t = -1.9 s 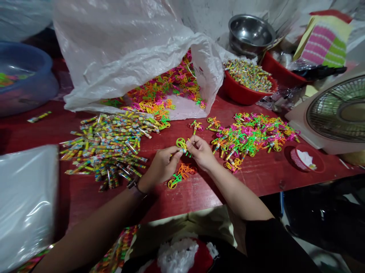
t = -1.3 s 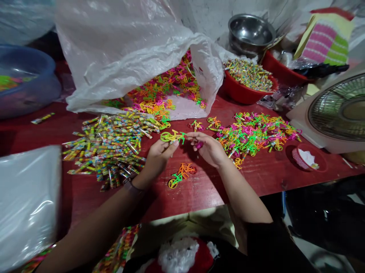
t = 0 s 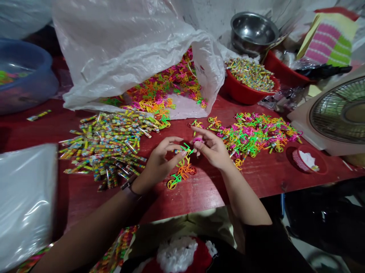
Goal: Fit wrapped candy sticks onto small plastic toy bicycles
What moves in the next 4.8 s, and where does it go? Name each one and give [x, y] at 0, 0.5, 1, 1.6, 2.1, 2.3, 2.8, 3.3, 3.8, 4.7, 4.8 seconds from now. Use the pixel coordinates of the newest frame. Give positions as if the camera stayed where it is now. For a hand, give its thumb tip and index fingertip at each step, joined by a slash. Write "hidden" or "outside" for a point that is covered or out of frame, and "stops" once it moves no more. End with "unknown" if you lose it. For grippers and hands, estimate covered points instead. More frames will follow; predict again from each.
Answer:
left hand: [186, 153]/[184, 145] [184, 153]/[188, 151] [181, 153]/[185, 149] [182, 156]/[184, 149] [184, 157]/[183, 148] [184, 157]/[178, 148] [183, 158]/[184, 153] [184, 159]/[185, 155] [182, 158]/[174, 149] [177, 156]/[172, 152] [177, 157]/[172, 154]
right hand: [194, 143]/[191, 132] [189, 153]/[186, 151] [183, 153]/[181, 151] [183, 155]/[185, 151] [182, 159]/[187, 156] [182, 157]/[187, 155] [184, 161]/[186, 158] [183, 161]/[185, 159] [185, 157]/[183, 159] [182, 160]/[181, 146] [182, 160]/[180, 149]

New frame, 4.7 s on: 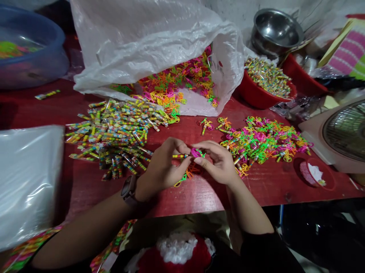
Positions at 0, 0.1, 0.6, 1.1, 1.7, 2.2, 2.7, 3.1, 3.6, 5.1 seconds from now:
green toy bicycle: hidden hidden hidden hidden hidden hidden [173, 117] [174, 115] [195, 123] [203, 142]
wrapped candy stick: hidden hidden hidden hidden hidden hidden hidden hidden [168, 123] [187, 144]
left hand: [189, 155]/[185, 152] [188, 156]/[185, 154] [192, 160]/[193, 152] [196, 160]/[198, 152] [194, 157]/[193, 150] [194, 153]/[190, 150] [152, 132]/[155, 125] [154, 128]/[158, 125] [173, 131]/[175, 129] [188, 146]/[186, 146]
right hand: [195, 161]/[194, 146] [195, 161]/[193, 149] [197, 164]/[200, 154] [195, 166]/[197, 156] [197, 160]/[198, 153] [194, 157]/[193, 152] unknown

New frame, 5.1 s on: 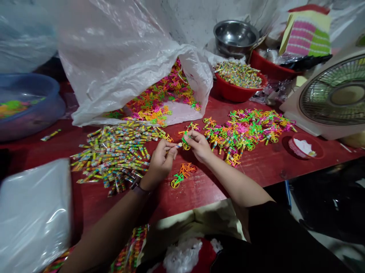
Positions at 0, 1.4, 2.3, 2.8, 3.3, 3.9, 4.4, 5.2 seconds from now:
green toy bicycle: [186, 141] [213, 135] hidden hidden hidden hidden hidden hidden
wrapped candy stick: [174, 146] [214, 149] hidden hidden hidden hidden hidden hidden
orange toy bicycle with lime wheels: hidden hidden hidden hidden [165, 126] [187, 136] [187, 143] [193, 140]
wrapped candy stick: hidden hidden hidden hidden hidden [168, 142] [179, 148] [188, 146]
yellow toy bicycle: hidden [168, 140] [173, 145] [176, 149] [176, 144] stops
pink toy bicycle with candy stick: [192, 127] [192, 127] [224, 120] hidden hidden hidden hidden hidden
pile of toy bicycles with candy sticks: [248, 130] [248, 130] [264, 129] [260, 124] stops
left hand: [175, 147]/[174, 148] [167, 145]/[169, 137] [173, 151]/[174, 146] [178, 156]/[177, 144] [150, 141]/[156, 132] [171, 141]/[167, 142] [182, 151]/[184, 147] [177, 148]/[180, 147]
right hand: [182, 139]/[185, 141] [210, 129]/[212, 124] [222, 125]/[223, 119] [200, 112]/[201, 108] [167, 128]/[170, 128] [192, 133]/[190, 131] [186, 139]/[185, 139] [193, 136]/[194, 136]

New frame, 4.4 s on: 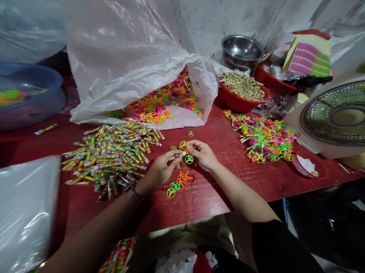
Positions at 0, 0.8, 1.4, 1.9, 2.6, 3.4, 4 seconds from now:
orange toy bicycle with lime wheels: [187, 152] [194, 148] [238, 151] [238, 151] [238, 151] hidden hidden
wrapped candy stick: [178, 155] [188, 154] [232, 150] [232, 150] [232, 150] hidden hidden
yellow toy bicycle: [175, 149] [175, 149] [178, 148] [179, 150] [178, 153] [232, 138] hidden
wrapped candy stick: hidden hidden [164, 147] [172, 153] [175, 156] hidden hidden
left hand: [181, 159]/[183, 154] [176, 155]/[180, 154] [161, 150]/[164, 148] [175, 153]/[175, 153] [172, 158]/[173, 159] [159, 143]/[153, 141] [157, 153]/[156, 151]
right hand: [186, 147]/[186, 147] [194, 144]/[195, 144] [175, 153]/[181, 151] [181, 148]/[182, 151] [178, 151]/[184, 154] [217, 135]/[220, 131] [182, 175]/[183, 168]

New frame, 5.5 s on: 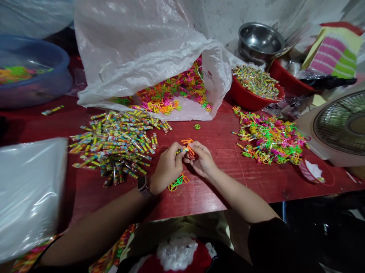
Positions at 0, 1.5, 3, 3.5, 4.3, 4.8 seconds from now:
orange toy bicycle: [189, 149] [189, 148] [170, 136] [185, 144] [183, 146] [185, 147]
wrapped candy stick: [181, 152] [181, 152] [166, 142] [176, 150] [177, 152] [178, 154]
left hand: [183, 152]/[184, 152] [183, 152]/[183, 153] [179, 140]/[175, 134] [184, 148]/[185, 142] [182, 150]/[184, 142] [186, 152]/[187, 143]
right hand: [190, 145]/[191, 147] [188, 146]/[193, 151] [186, 143]/[189, 135] [190, 148]/[186, 141] [189, 152]/[182, 145] [189, 149]/[183, 144]

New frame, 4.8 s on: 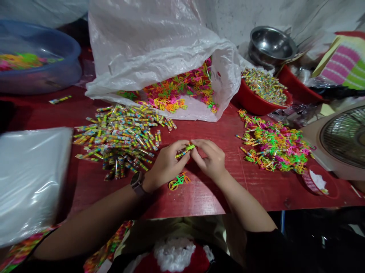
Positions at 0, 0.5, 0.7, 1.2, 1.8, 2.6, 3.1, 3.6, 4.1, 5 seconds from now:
orange toy bicycle: [190, 147] [191, 147] [193, 154] [194, 156] [198, 148] [197, 151] [196, 151] [196, 149] [194, 149] [247, 141]
wrapped candy stick: [182, 153] [186, 153] [187, 154] [187, 156] [188, 156] [187, 160] [187, 161] [188, 159] [186, 158] hidden
left hand: [190, 152]/[191, 143] [190, 145]/[194, 143] [190, 145]/[195, 143] [193, 146]/[196, 146] [194, 151]/[195, 143] [196, 154]/[194, 148] [196, 156]/[192, 149] [194, 151]/[190, 150] [193, 151]/[191, 148] [167, 134]/[159, 134]
right hand: [194, 150]/[188, 143] [195, 150]/[189, 142] [197, 149]/[189, 141] [196, 150]/[189, 139] [200, 147]/[197, 146] [197, 147]/[196, 151] [196, 146]/[192, 149] [193, 145]/[191, 147] [193, 145]/[190, 145] [241, 137]/[242, 138]

